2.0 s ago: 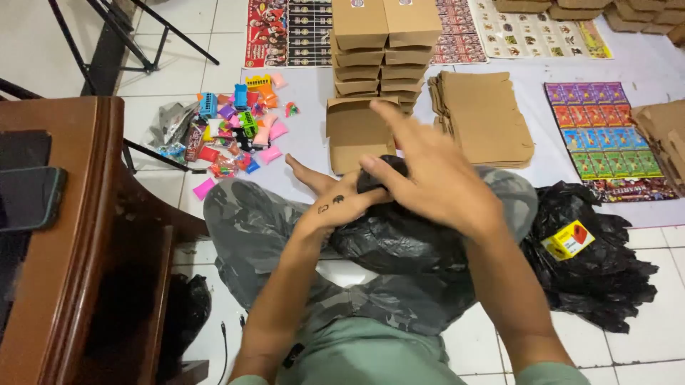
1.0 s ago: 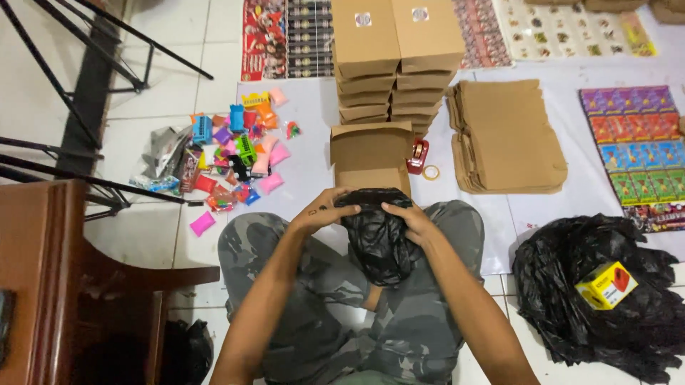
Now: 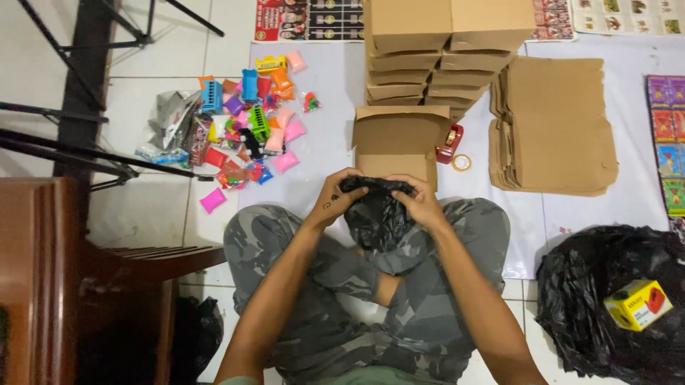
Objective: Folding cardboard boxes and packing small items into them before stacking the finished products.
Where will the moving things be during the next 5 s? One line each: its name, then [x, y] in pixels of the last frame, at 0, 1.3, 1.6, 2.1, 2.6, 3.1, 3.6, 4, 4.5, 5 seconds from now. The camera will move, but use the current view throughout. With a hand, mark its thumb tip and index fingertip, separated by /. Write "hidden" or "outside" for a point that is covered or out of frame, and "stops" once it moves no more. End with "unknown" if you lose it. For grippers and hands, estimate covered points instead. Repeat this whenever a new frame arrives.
black plastic bag bundle: [377, 212] [385, 174] [388, 163] [391, 170] [387, 165] [373, 171] [383, 173] [377, 176] [338, 186] [315, 168]
brown cardboard box with lid: [398, 149] [398, 149] [398, 149] [398, 149] [398, 149] [398, 149] [385, 156] [377, 152] [324, 147] [296, 129]
left hand: [368, 189]/[366, 178] [373, 184]/[371, 160] [380, 174]/[378, 150] [375, 174]/[369, 166] [372, 183]/[370, 154] [344, 150]/[333, 143] [347, 148]/[352, 149] [336, 148]/[342, 155] [275, 159]/[276, 152] [247, 148]/[249, 142]
right hand: [391, 194]/[386, 178] [408, 190]/[399, 159] [404, 168]/[408, 149] [404, 174]/[407, 161] [403, 167]/[404, 158] [388, 181]/[380, 161] [424, 171]/[432, 164] [414, 174]/[416, 165] [466, 160]/[450, 161] [413, 147]/[415, 144]

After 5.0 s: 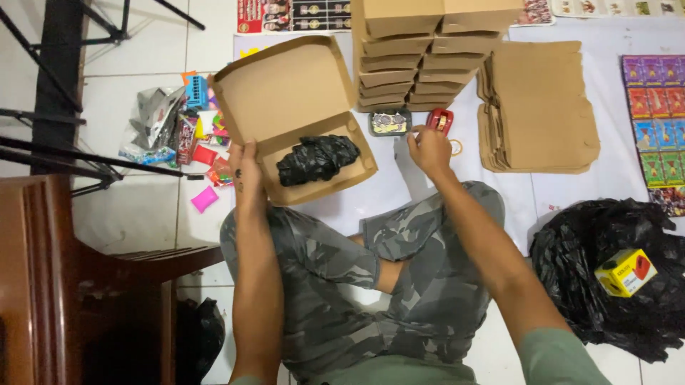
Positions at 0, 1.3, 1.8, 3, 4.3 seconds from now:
black plastic bag bundle: [317, 159] [334, 143] [355, 178] [426, 253] [389, 253]
brown cardboard box with lid: [296, 121] [301, 107] [350, 150] [468, 291] [406, 276]
small logo sticker: hidden [413, 113] [359, 181] [425, 248] [375, 242]
left hand: [248, 141]/[249, 135] [268, 133]/[264, 121] [299, 150]/[303, 140] [365, 225]/[375, 223] [314, 243]/[320, 208]
right hand: [412, 136]/[413, 133] [410, 110]/[408, 104] [372, 186]/[360, 187] [483, 277]/[484, 263] [451, 196]/[449, 197]

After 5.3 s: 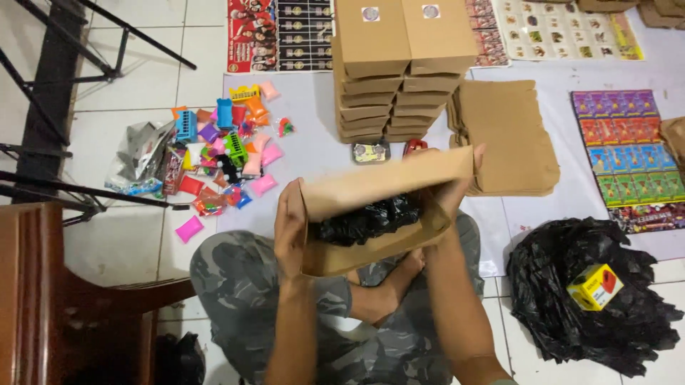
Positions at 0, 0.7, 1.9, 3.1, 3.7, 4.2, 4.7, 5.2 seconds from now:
black plastic bag bundle: [366, 220] hidden [319, 186] hidden hidden hidden hidden hidden
brown cardboard box with lid: [380, 212] [384, 210] [371, 180] [399, 194] [445, 208] [507, 232] stops
left hand: [301, 217]/[291, 177] [302, 192]/[300, 174] [266, 186]/[273, 165] [373, 214]/[329, 136] [406, 184]/[406, 168] [407, 164]/[404, 161] [413, 151]/[409, 163] [409, 160]/[411, 160]
right hand: [483, 151]/[441, 150] [529, 166]/[458, 173] [470, 170]/[451, 128] [462, 194]/[465, 153] [467, 225]/[473, 202] [510, 270]/[530, 257] stops

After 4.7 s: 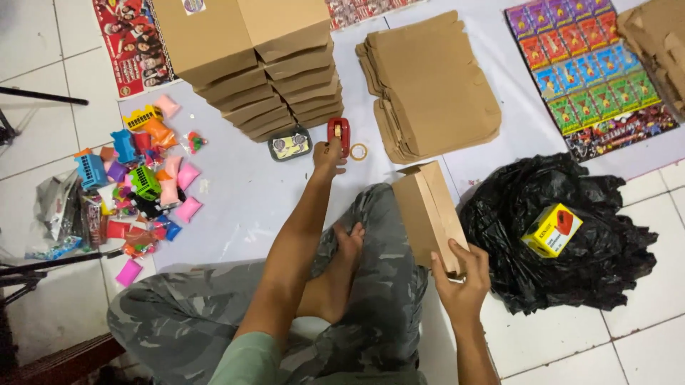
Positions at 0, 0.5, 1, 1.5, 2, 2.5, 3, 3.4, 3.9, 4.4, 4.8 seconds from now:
brown cardboard box with lid: [430, 217] [431, 217] [431, 218] [430, 217] [431, 215] [417, 207] [313, 213] [254, 233] [221, 261] [219, 254] [223, 250]
piece of clear tape: hidden hidden hidden [339, 153] [340, 155] [341, 167] [315, 187] [279, 214] [181, 290] [201, 277] [207, 274]
left hand: [336, 138]/[341, 149] [338, 147]/[343, 145] [339, 151]/[340, 151] [337, 148]/[341, 153] [340, 152]/[342, 156] [343, 162]/[342, 163] [307, 218]/[310, 216] [235, 245]/[236, 239] [197, 306]/[163, 277] [216, 290]/[187, 259] [221, 287]/[195, 257]
right hand: [435, 255]/[452, 243] [436, 256]/[454, 244] [436, 258]/[453, 244] [436, 258]/[454, 243] [436, 254]/[452, 239] [429, 249]/[442, 230] [342, 246]/[337, 230] [298, 261]/[283, 252] [280, 269]/[259, 273] [278, 275]/[254, 291] [271, 279]/[257, 289]

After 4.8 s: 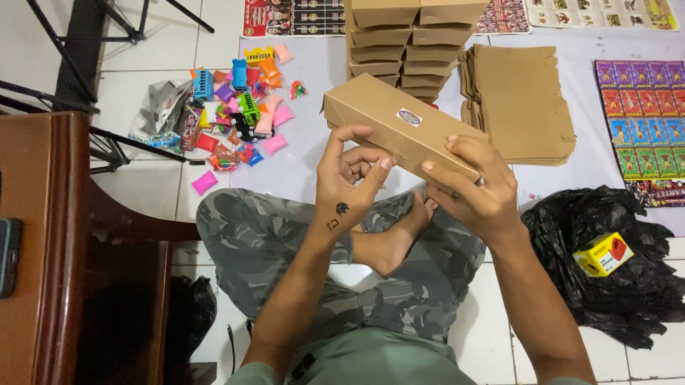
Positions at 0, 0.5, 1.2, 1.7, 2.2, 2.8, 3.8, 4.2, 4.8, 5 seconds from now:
brown cardboard box with lid: [402, 128] [406, 133] [414, 129] [416, 130] [415, 130] [408, 148] [334, 111] outside outside outside
left hand: [386, 161]/[370, 132] [375, 155]/[361, 131] [384, 155]/[370, 131] [386, 151]/[371, 131] [390, 146]/[373, 141] [368, 147]/[326, 133] [298, 128]/[291, 107] outside outside outside
right hand: [425, 169]/[424, 166] [427, 177]/[434, 168] [429, 173]/[436, 170] [429, 178]/[432, 176] [430, 177]/[433, 174] [432, 178]/[441, 166] [407, 142]/[403, 96] [387, 17]/outside outside outside

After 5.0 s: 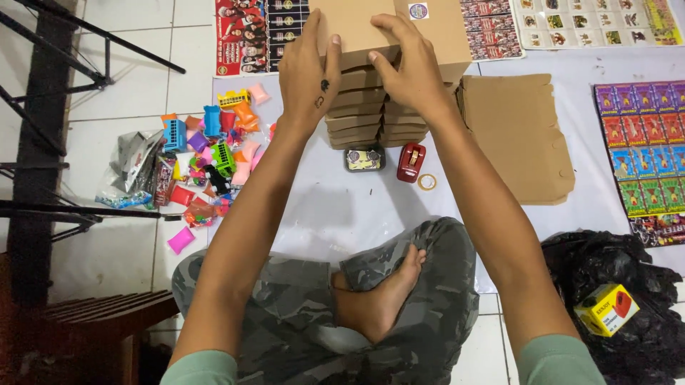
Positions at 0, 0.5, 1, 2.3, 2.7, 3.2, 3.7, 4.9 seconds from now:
flat cardboard box blank: [518, 137] [518, 137] [518, 137] [518, 137] [518, 137] [518, 137] [522, 133] [486, 255]
left hand: [334, 43]/[315, 13] [335, 88]/[305, 22] [323, 86]/[305, 24] [380, 194]/[378, 179] [458, 262]/[452, 236] [442, 249]/[446, 235] [443, 245]/[444, 232] [398, 232]/[404, 220]
right hand: [377, 56]/[374, 21] [382, 78]/[381, 15] [372, 67]/[376, 16] [444, 217]/[465, 195] [456, 225]/[458, 221] [482, 174]/[490, 166] [485, 171]/[484, 166] [452, 301]/[467, 305]

